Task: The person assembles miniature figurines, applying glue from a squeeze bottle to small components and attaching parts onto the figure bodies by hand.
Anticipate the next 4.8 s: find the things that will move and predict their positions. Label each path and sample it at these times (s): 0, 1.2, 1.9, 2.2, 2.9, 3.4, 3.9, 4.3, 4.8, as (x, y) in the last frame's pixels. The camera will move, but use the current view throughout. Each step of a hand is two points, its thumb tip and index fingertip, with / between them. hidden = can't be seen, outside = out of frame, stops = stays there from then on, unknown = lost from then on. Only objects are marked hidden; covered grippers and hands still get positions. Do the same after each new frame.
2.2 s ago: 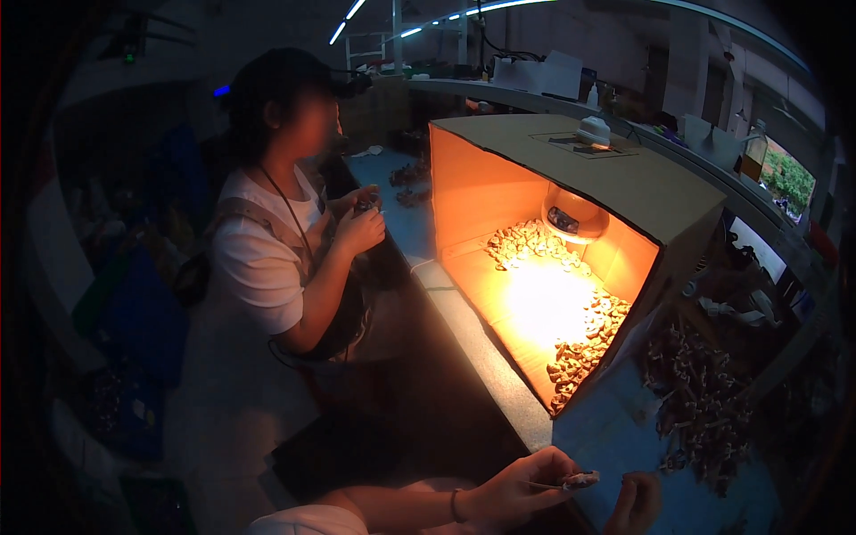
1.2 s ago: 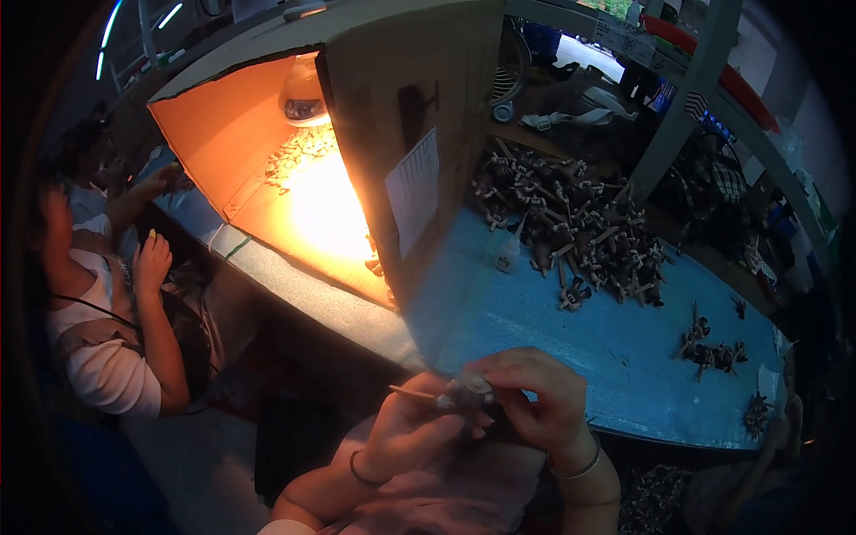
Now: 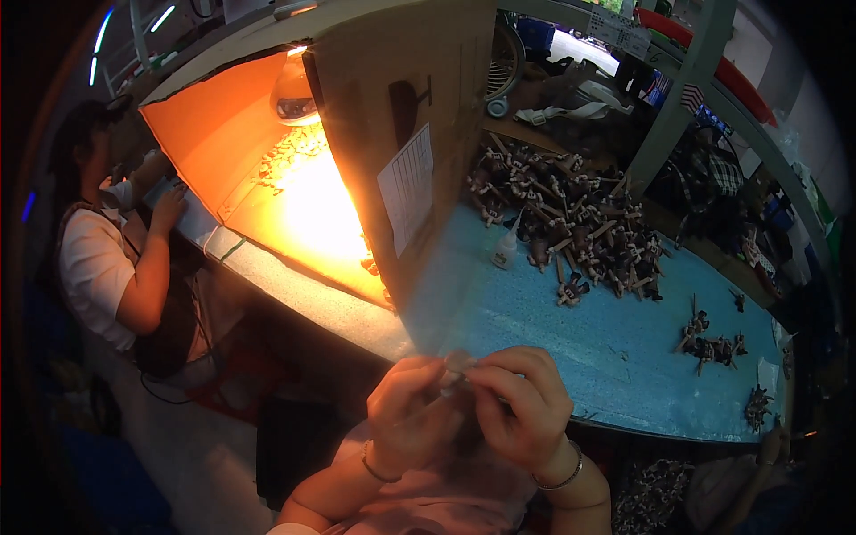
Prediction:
miniature figurine with tan sword: (455, 383) (500, 392) (505, 374) (500, 381) (502, 409) (504, 379) (686, 322) stops
miniature figurine with tan sword: (571, 289) (571, 289) (571, 289) (571, 289) (571, 289) (571, 289) (571, 289) (531, 325) (473, 333)
small beige collar piece: (457, 362) (495, 365) (497, 354) (491, 358) hidden hidden hidden hidden hidden
left hand: (453, 391)/(438, 371) (503, 439)/(488, 357) (489, 418)/(458, 333) (484, 419)/(452, 332) (486, 420)/(483, 364) (494, 413)/(497, 358) (490, 386)/(492, 345) (502, 381)/(503, 336) (474, 371)/(456, 319)
right hand: (476, 386)/(478, 369) (488, 434)/(505, 357) (503, 408)/(497, 340) (496, 415)/(488, 350) (492, 432)/(499, 402) (520, 399)/(517, 372) (601, 317)/(591, 292) (519, 341)/(529, 324) (469, 312)/(496, 334)

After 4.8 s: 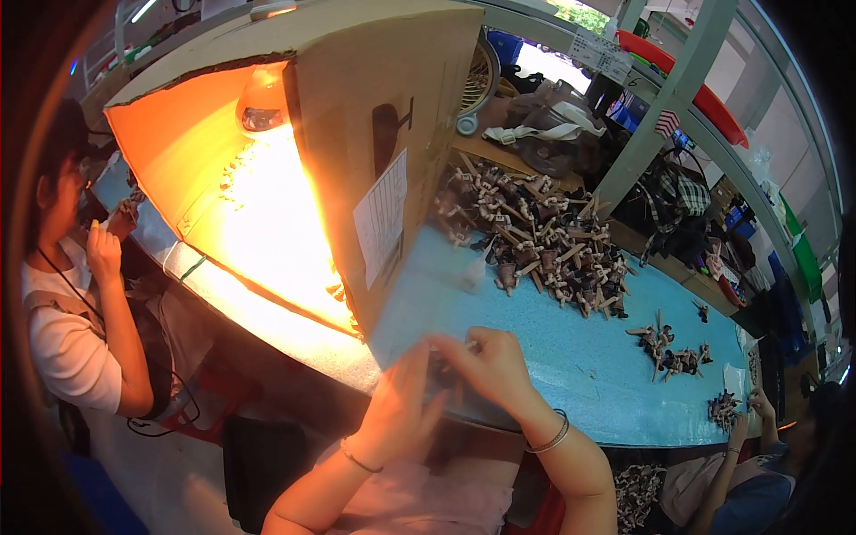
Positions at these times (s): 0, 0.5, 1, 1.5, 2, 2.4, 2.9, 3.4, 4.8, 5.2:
miniature figurine with tan sword: (447, 364) (395, 357) (404, 362) (439, 373) (456, 390) (470, 404) (471, 407) (469, 406) (459, 405) (458, 407)
white glue squeeze bottle: (472, 274) (472, 274) (505, 320) (593, 358) (620, 382) (608, 459) (598, 463) (598, 469) (599, 464) (606, 456)
left hand: (446, 398)/(427, 347) (389, 367)/(398, 344) (399, 374)/(402, 346) (420, 386)/(421, 352) (437, 403)/(428, 386) (438, 405)/(430, 404) (444, 407)/(434, 403) (440, 406)/(433, 402) (451, 422)/(423, 397) (448, 424)/(423, 400)
right hand: (439, 340)/(466, 360) (481, 294)/(506, 271) (500, 334)/(504, 318) (608, 365)/(592, 346) (631, 389)/(613, 360) (565, 507)/(605, 443) (539, 489)/(599, 444) (558, 521)/(589, 458) (557, 515)/(597, 451) (567, 511)/(603, 440)

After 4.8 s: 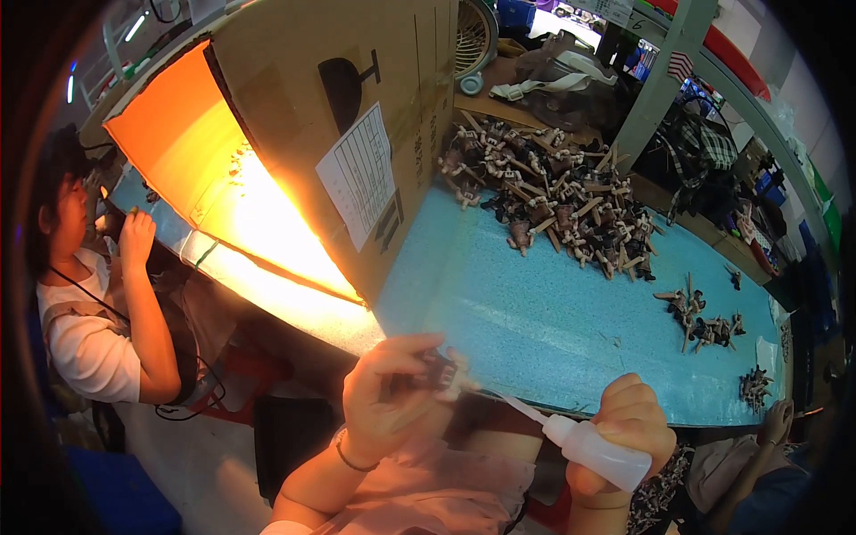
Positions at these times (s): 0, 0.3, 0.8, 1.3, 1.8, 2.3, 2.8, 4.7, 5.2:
miniature figurine with tan sword: (441, 373) (442, 375) (443, 376) (443, 378) (440, 375) (409, 369) (369, 377) (445, 405) (446, 412)
white glue squeeze bottle: (599, 453) (608, 445) (610, 446) (603, 449) (600, 452) (598, 318) (535, 250) (526, 254) (526, 254)
left hand: (449, 393)/(418, 365) (447, 395)/(418, 369) (445, 392)/(421, 369) (445, 392)/(420, 369) (444, 392)/(417, 367) (422, 380)/(398, 361) (384, 388)/(360, 369) (438, 427)/(443, 397) (443, 431)/(444, 409)
right hand: (548, 509)/(605, 435) (561, 505)/(613, 422) (557, 509)/(613, 424) (545, 511)/(606, 428) (543, 512)/(604, 433) (600, 321)/(600, 309) (532, 264)/(550, 248) (482, 390)/(479, 375) (484, 405)/(470, 397)

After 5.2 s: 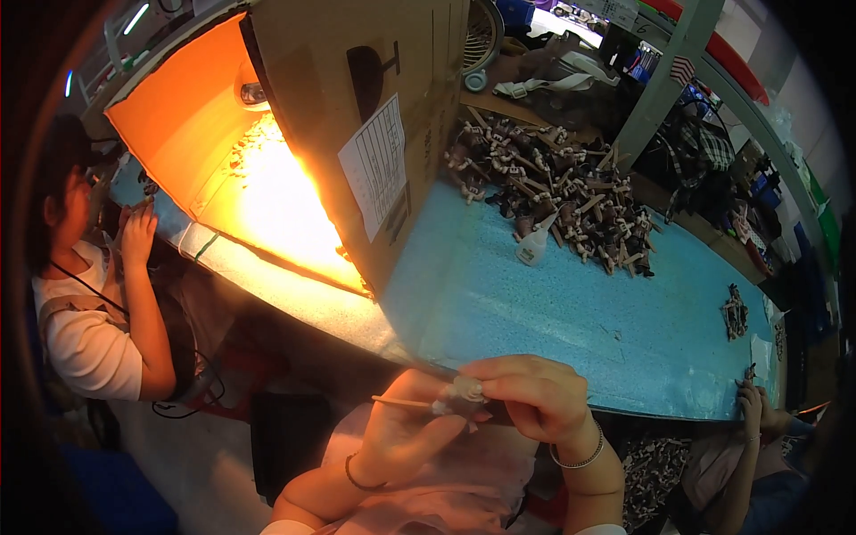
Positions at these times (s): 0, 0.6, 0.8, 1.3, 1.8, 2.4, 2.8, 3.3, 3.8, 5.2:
miniature figurine with tan sword: (457, 401) (452, 385) (453, 379) (462, 374) (476, 372) (512, 399) (518, 390) (505, 384) (496, 393) (699, 318)
small beige collar piece: (468, 387) (453, 362) (455, 356) (468, 350) (482, 346) (510, 369) (513, 365) (498, 358) hidden hidden
left hand: (455, 421)/(456, 398) (449, 390)/(431, 365) (447, 383)/(435, 360) (460, 382)/(449, 364) (478, 397)/(455, 359) (509, 439)/(501, 360) (509, 434)/(484, 341) (493, 420)/(462, 321) (494, 415)/(485, 359) (503, 226)/(522, 216)
right hand: (495, 394)/(484, 385) (470, 390)/(476, 375) (475, 381)/(480, 366) (485, 376)/(490, 357) (471, 389)/(503, 349) (496, 440)/(513, 357) (495, 431)/(504, 350) (518, 427)/(502, 349) (492, 431)/(506, 399) (587, 299)/(603, 269)

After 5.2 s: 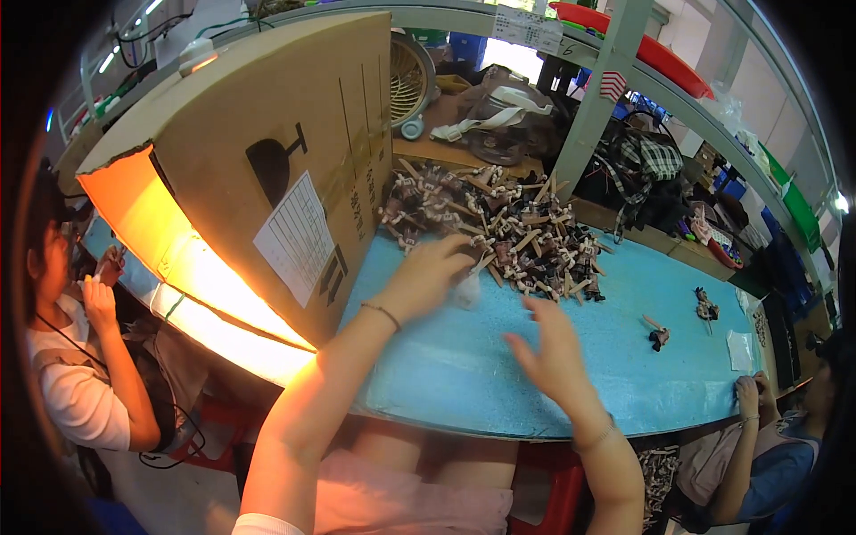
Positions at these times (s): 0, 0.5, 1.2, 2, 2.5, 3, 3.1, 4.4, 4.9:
miniature figurine with tan sword: (471, 251) (429, 306) (407, 398) (405, 415) (405, 416) stops
white glue squeeze bottle: (467, 290) (526, 335) (569, 459) (519, 484) (524, 496) (527, 496) (531, 497) (528, 482) (520, 488)
left hand: (446, 274)/(463, 262) (431, 312)/(417, 295) (401, 403)/(388, 397) (397, 417)/(387, 417) (395, 416)/(381, 417) (390, 420)/(375, 416) (394, 420)/(376, 413) (395, 431)/(375, 415) (392, 432)/(374, 419)
right hand: (536, 335)/(549, 305) (518, 348)/(524, 333) (547, 484)/(582, 429) (489, 519)/(537, 468) (495, 530)/(541, 477) (494, 529)/(541, 477) outside/(548, 478) (499, 524)/(551, 465) outside/(547, 469)

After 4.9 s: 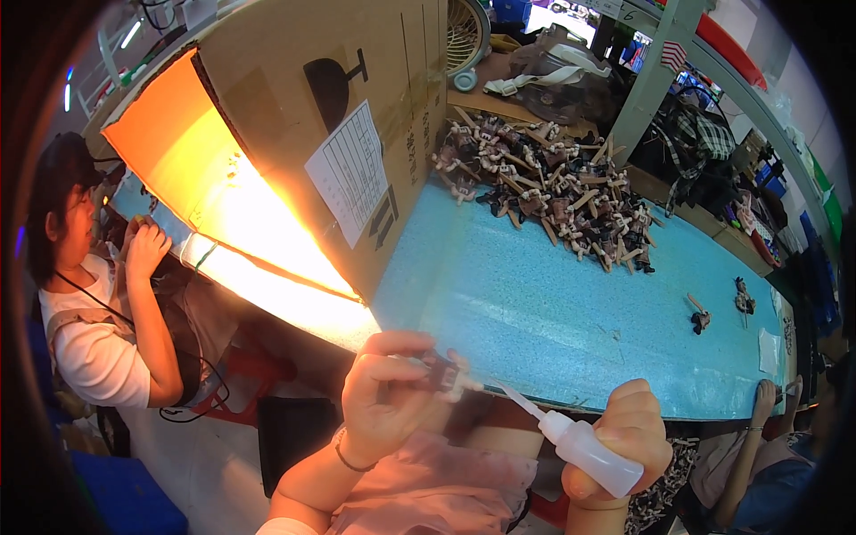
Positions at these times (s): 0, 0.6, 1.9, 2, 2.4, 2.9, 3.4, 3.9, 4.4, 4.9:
miniature figurine with tan sword: (444, 376) (427, 368) (259, 362) (255, 365) (255, 368) (365, 371) (437, 383) (435, 393) (418, 381) (422, 370)
white glue squeeze bottle: (593, 455) (594, 436) hidden hidden hidden hidden (526, 241) stops
small beige collar piece: hidden hidden (302, 225) (308, 230) (336, 255) (389, 300) (468, 362) (443, 380) (420, 364) (426, 351)
left hand: (432, 388)/(416, 372) (430, 376)/(406, 364) (275, 378)/(251, 365) (267, 380)/(245, 367) (269, 380)/(246, 368) (360, 391)/(346, 366) (433, 414)/(427, 376) (425, 422)/(424, 387) (426, 400)/(402, 368) (428, 383)/(409, 365)
right hand: (538, 510)/(602, 437) (584, 468)/(613, 405) (310, 261)/(309, 258) (320, 228)/(324, 228) (302, 247)/(291, 242) (438, 343)/(434, 329) (478, 371)/(477, 351) (462, 390)/(458, 372) (457, 386)/(454, 367) (456, 373)/(450, 358)

